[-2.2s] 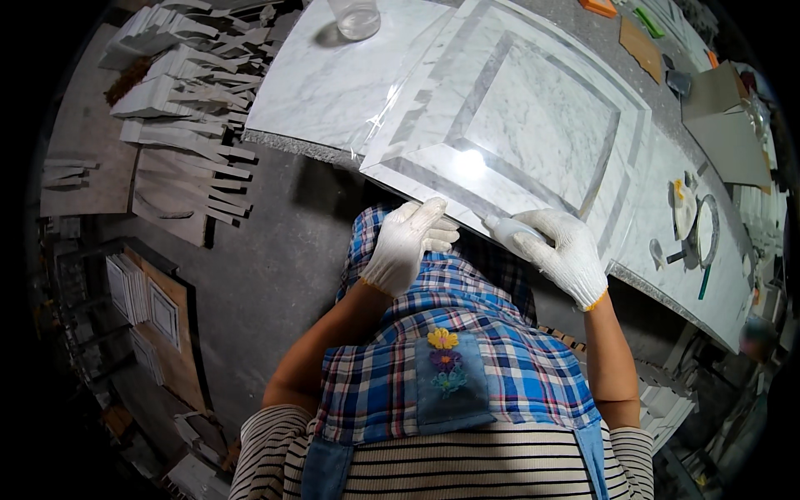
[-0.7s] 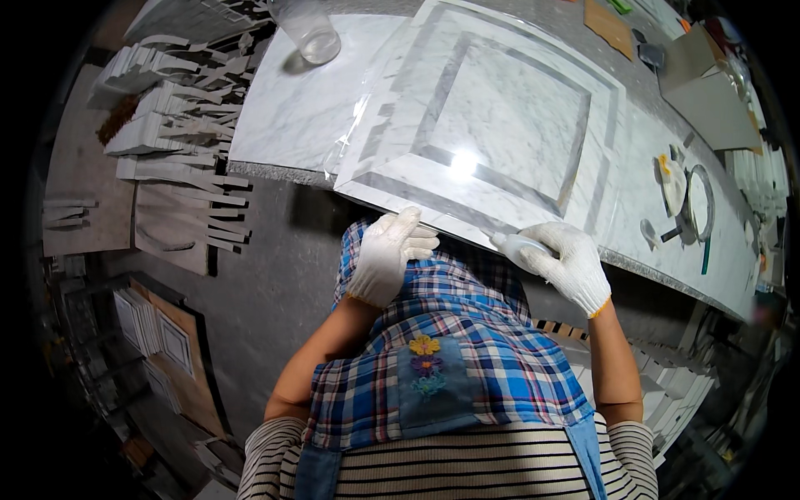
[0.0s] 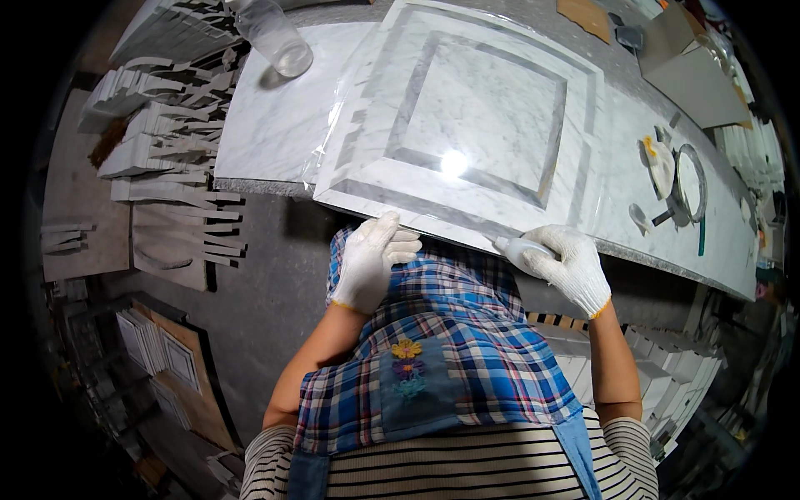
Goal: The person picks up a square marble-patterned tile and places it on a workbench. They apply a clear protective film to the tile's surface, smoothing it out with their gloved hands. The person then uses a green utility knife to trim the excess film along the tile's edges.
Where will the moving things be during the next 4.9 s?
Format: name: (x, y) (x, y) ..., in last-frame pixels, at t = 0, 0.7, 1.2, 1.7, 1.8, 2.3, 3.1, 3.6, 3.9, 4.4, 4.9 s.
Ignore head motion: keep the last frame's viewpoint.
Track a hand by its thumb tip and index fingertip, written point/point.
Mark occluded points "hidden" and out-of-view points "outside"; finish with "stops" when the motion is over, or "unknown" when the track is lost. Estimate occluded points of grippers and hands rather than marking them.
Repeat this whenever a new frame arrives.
small translucent glue squeeze bottle: (521, 251) (549, 263) (567, 270) (600, 235) (606, 211) (625, 196) (619, 199) (615, 201) (638, 193) (628, 191) (620, 176)
left hand: (387, 214)/(404, 224) (389, 216)/(401, 223) (398, 236)/(406, 249) (539, 441)/(570, 387) (572, 492)/(615, 439) outside/(639, 499) (489, 270)/(489, 279) (486, 290)/(478, 296) (450, 280)/(455, 287) (400, 245)/(407, 245) (347, 199)/(351, 214)
right hand: (530, 255)/(531, 243) (554, 269)/(556, 257) (573, 275)/(572, 264) (613, 230)/(605, 220) (619, 215)/(617, 204) (628, 196)/(633, 195) (615, 185)/(620, 177) (622, 193)/(630, 192) (639, 192)/(642, 186) (620, 193)/(633, 184) (613, 178)/(620, 171)

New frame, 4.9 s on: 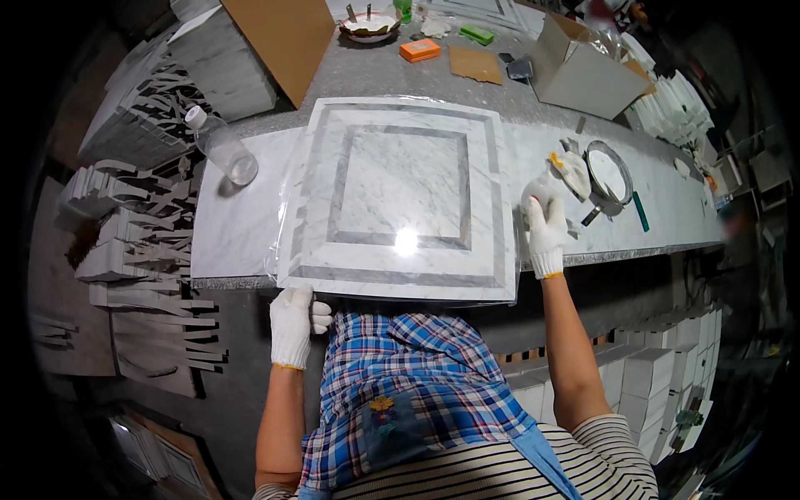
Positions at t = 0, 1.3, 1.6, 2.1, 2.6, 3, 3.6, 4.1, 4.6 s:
square white marble tile with grey inlaid borders: (402, 187) (404, 185) (404, 185) (400, 185) (394, 186) (403, 178) (404, 165) (397, 164) (384, 167)
small translucent glue squeeze bottle: (536, 197) (514, 169) (513, 141) (478, 103) (507, 123) (535, 159) (538, 167) (530, 181) (509, 229)
left hand: (306, 284)/(312, 297) (355, 311)/(354, 322) (332, 300)/(330, 307) (309, 281)/(315, 297) (289, 235)/(295, 253) (286, 175)/(284, 196) (292, 133)/(285, 147) (282, 131)/(277, 142) (291, 131)/(286, 138)
right hand: (530, 202)/(536, 193) (519, 168)/(524, 163) (515, 140)/(517, 138) (485, 104)/(492, 100) (514, 126)/(520, 122) (537, 154)/(544, 149) (541, 167)/(549, 164) (532, 180)/(540, 174) (513, 232)/(520, 221)

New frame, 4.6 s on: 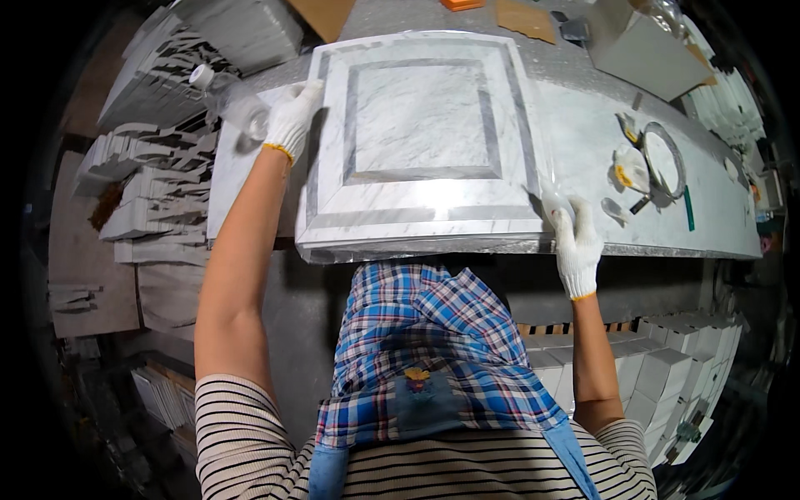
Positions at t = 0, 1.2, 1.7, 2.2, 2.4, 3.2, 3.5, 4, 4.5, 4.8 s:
square white marble tile with grey inlaid borders: (421, 121) (393, 131) (390, 129) (388, 129) (389, 130) (401, 125) (404, 125) (407, 122) (414, 123) (417, 121)
small translucent glue squeeze bottle: (555, 206) (432, 225) (420, 221) (423, 222) (436, 223) (474, 226) (492, 229) (516, 233) (534, 236) (541, 238)
left hand: (316, 81)/(313, 87) (361, 233)/(384, 258) (362, 233)/(383, 261) (361, 232)/(375, 266) (362, 232)/(376, 265) (362, 233)/(362, 256) (358, 232)/(363, 254) (355, 229)/(358, 256) stops
right hand: (560, 210)/(568, 198) (441, 228)/(444, 210) (429, 224)/(435, 206) (432, 223)/(437, 208) (443, 224)/(448, 209) (485, 229)/(489, 214) (501, 232)/(507, 218) (525, 235)/(529, 222) (543, 239)/(547, 228) (547, 241)/(551, 231)

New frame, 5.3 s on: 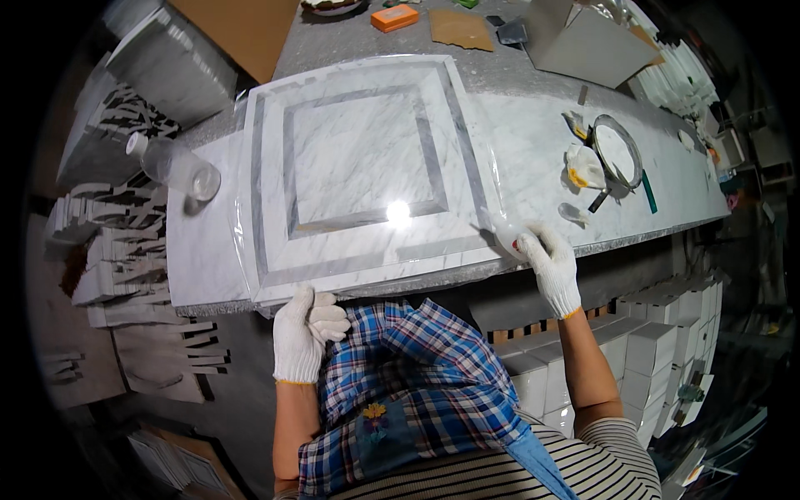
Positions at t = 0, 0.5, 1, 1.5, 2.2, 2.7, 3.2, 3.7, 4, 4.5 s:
square white marble tile with grey inlaid borders: (360, 162) (367, 152) (367, 152) (367, 152) (350, 165) (364, 180) (374, 189) (371, 196) (381, 203) (381, 203)
small translucent glue squeeze bottle: (512, 237) (508, 183) (499, 150) (521, 148) (546, 173) (561, 170) (560, 165) (573, 173) stops
large brown cardboard sheet: (244, 27) (244, 27) (244, 27) (244, 27) (244, 27) (244, 27) (244, 27) (244, 27) (244, 27) outside
left hand: (305, 282)/(312, 313) (341, 301)/(355, 323) (503, 300)/(499, 285) (425, 216)/(417, 205) (457, 68)/(434, 59) (483, 88)/(463, 80) (507, 120)/(489, 110) (530, 164)/(521, 151) (504, 120)/(488, 122) (301, 30)/(285, 33)
right hand: (523, 239)/(522, 230) (517, 185)/(518, 176) (505, 152)/(509, 142) (520, 156)/(529, 143) (540, 181)/(549, 170) (552, 177)/(562, 167) (554, 171)/(569, 160) (566, 173)/(575, 168) (565, 175)/(572, 169) (564, 182)/(574, 175)

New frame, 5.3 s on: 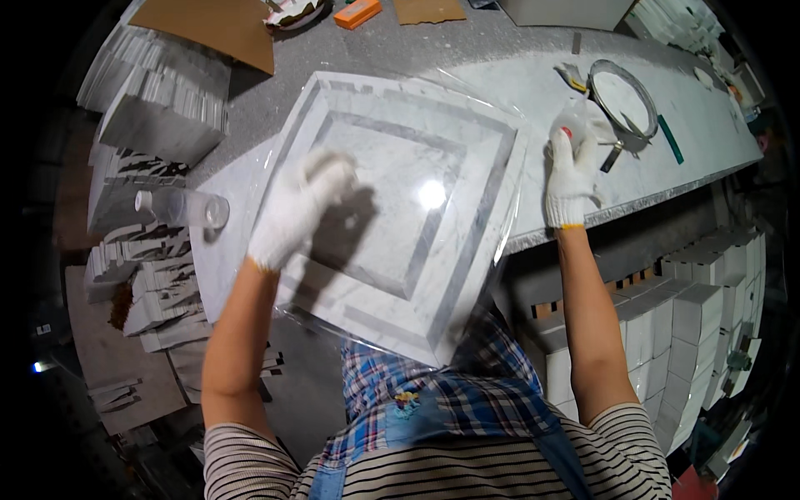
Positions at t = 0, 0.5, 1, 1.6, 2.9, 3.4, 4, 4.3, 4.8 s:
small translucent glue squeeze bottle: (569, 127) (539, 167) (494, 318) (501, 323) (491, 337) (496, 324) (507, 302) (513, 290) (520, 273)
left hand: (345, 169)/(354, 165) (390, 356)/(408, 356) (438, 356)/(452, 354) (440, 343)/(448, 351) (434, 356)/(452, 357) (445, 355)/(454, 355) (435, 351)/(450, 358) (434, 350)/(448, 357) (444, 356)/(452, 362)
right hand: (560, 134)/(571, 120) (536, 176)/(540, 156) (495, 332)/(499, 308) (502, 336)/(505, 312) (491, 344)/(493, 322) (497, 332)/(501, 312) (508, 309)/(512, 288) (513, 295)/(517, 276) (521, 278)/(524, 261)

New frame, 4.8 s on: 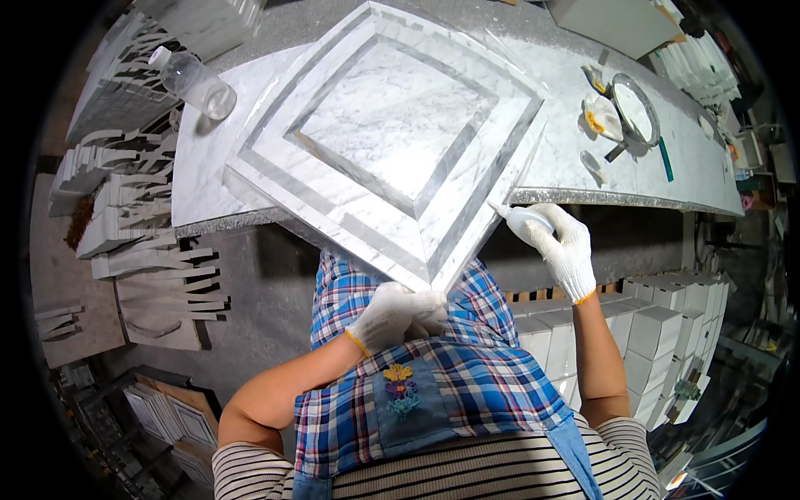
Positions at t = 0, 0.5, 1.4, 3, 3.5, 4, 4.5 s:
small translucent glue squeeze bottle: (526, 222) (532, 210) (543, 189) (582, 144) (556, 154) (550, 160) (602, 125)
right hand: (528, 226)/(530, 213) (537, 211)/(537, 201) (548, 188)/(549, 179) (582, 149)/(583, 142) (559, 154)/(564, 149) (554, 162)/(560, 157) (602, 133)/(606, 123)

